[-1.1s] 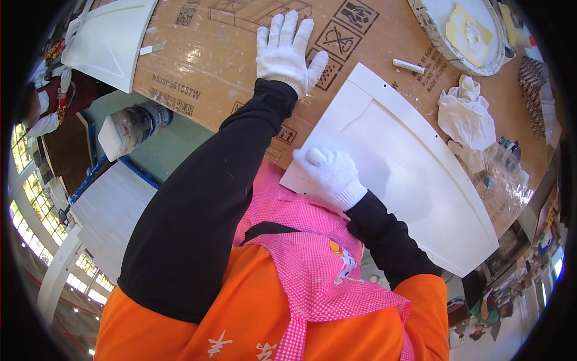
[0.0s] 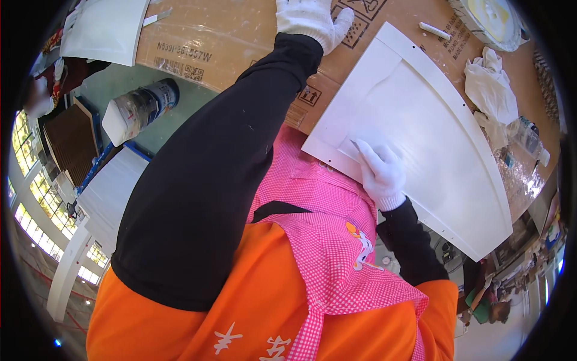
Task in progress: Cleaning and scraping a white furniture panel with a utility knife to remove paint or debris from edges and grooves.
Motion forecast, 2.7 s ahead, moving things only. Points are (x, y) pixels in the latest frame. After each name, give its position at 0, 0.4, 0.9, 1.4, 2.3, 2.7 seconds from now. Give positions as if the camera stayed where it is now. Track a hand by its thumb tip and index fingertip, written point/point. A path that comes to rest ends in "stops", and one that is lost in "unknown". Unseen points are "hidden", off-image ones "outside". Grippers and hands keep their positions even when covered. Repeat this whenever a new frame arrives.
small metal utility knife blade: (356, 145) (334, 142) hidden hidden (398, 182) (448, 202)
right hand: (359, 164)/(349, 150) (341, 161)/(337, 146) (328, 160)/(319, 146) (311, 171)/(303, 161) (408, 207)/(420, 201) (447, 209)/(442, 199)

